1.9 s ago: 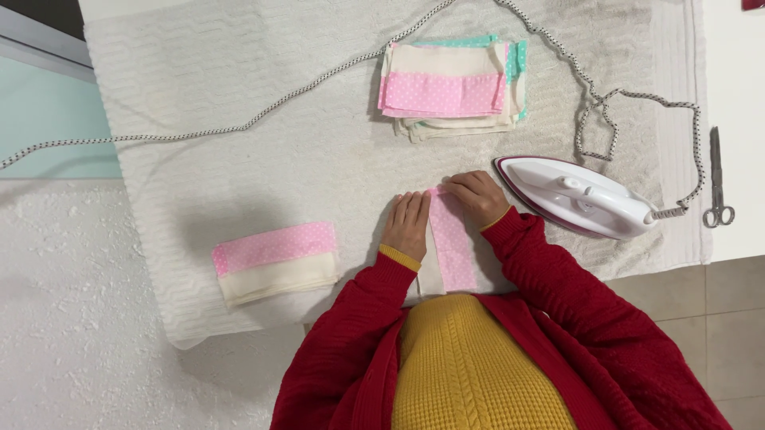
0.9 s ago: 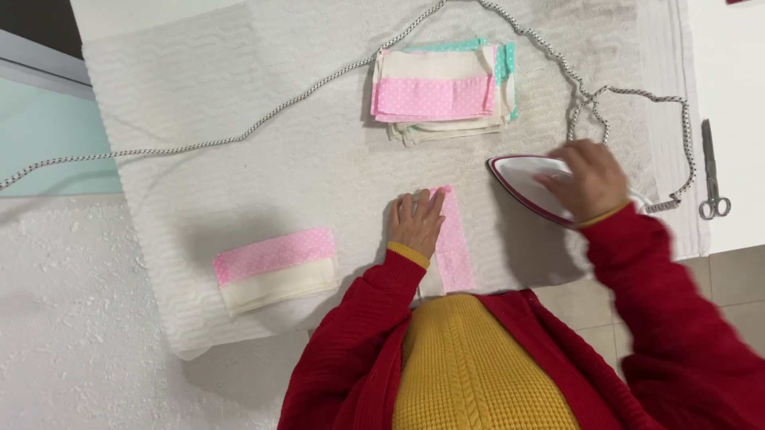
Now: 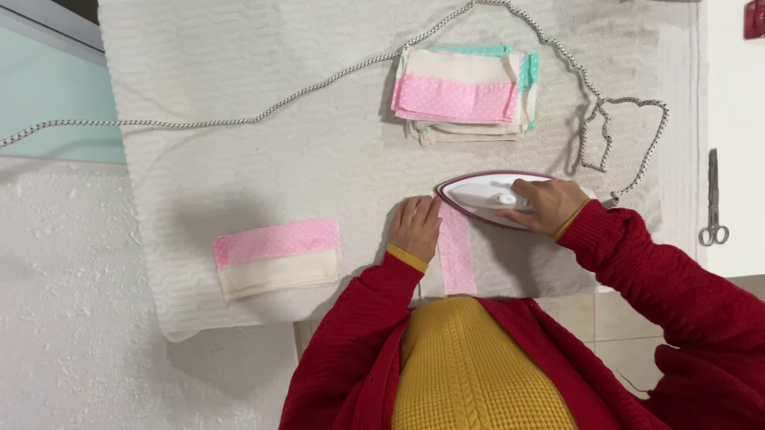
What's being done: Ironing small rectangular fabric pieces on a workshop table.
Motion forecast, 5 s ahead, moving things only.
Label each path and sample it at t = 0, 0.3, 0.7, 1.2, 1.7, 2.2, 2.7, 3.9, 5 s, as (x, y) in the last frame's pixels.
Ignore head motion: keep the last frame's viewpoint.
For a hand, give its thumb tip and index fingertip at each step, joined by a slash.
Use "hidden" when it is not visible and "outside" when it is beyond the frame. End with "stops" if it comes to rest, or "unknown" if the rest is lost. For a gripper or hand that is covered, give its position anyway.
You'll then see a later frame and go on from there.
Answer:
white steam iron with maroon trim: (508, 199) (496, 195) (521, 194) (501, 196) (475, 197) (467, 191) (495, 196) (463, 191) (555, 202)
left hand: (439, 220)/(434, 199) (426, 220)/(426, 208) (432, 219)/(432, 196) (417, 219)/(419, 206) (398, 223)/(400, 211) (391, 222)/(390, 201) (398, 223)/(403, 199) (383, 224)/(375, 204) (434, 197)/(432, 191)
right hand: (499, 211)/(518, 193) (486, 209)/(503, 185) (514, 205)/(534, 184) (489, 213)/(507, 189) (463, 212)/(475, 188) (456, 213)/(472, 191) (484, 215)/(497, 192) (448, 213)/(466, 194) (544, 203)/(568, 186)

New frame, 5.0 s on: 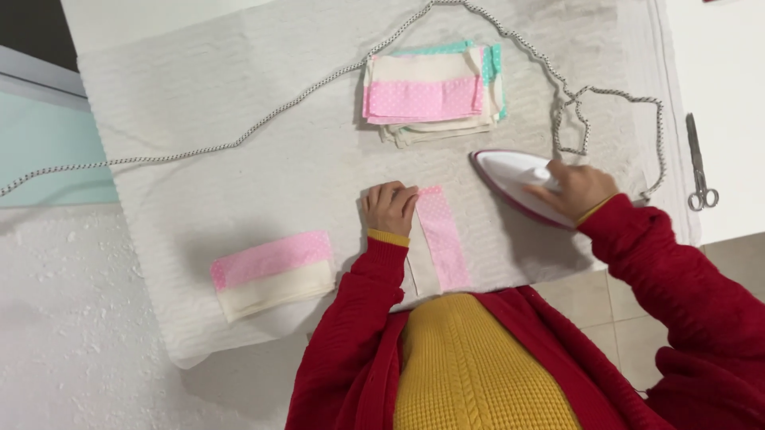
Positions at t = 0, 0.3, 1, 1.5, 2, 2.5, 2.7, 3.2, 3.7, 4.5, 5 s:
white steam iron with maroon trim: (538, 188) (557, 188) (557, 188) (557, 188) (557, 188) (557, 188) (557, 188) (557, 188) (557, 188) (551, 185) (503, 193)
left hand: (416, 198)/(414, 192) (422, 200)/(418, 196) (422, 289)/(413, 267) (423, 291)/(421, 273) (409, 200)/(408, 191) (404, 203)/(409, 196) (403, 203)/(408, 195) (410, 217)/(417, 201) (411, 219)/(423, 195) (417, 228)/(433, 194) (418, 224)/(428, 196)
right hand: (524, 190)/(547, 170) (485, 219)/(505, 172) (425, 197)/(419, 153) (422, 197)/(411, 169) (423, 197)/(415, 174) (433, 198)/(428, 192) (432, 198)/(429, 192) (433, 199)/(429, 193) (446, 196)/(441, 190) (516, 170)/(522, 160) (489, 204)/(508, 184)

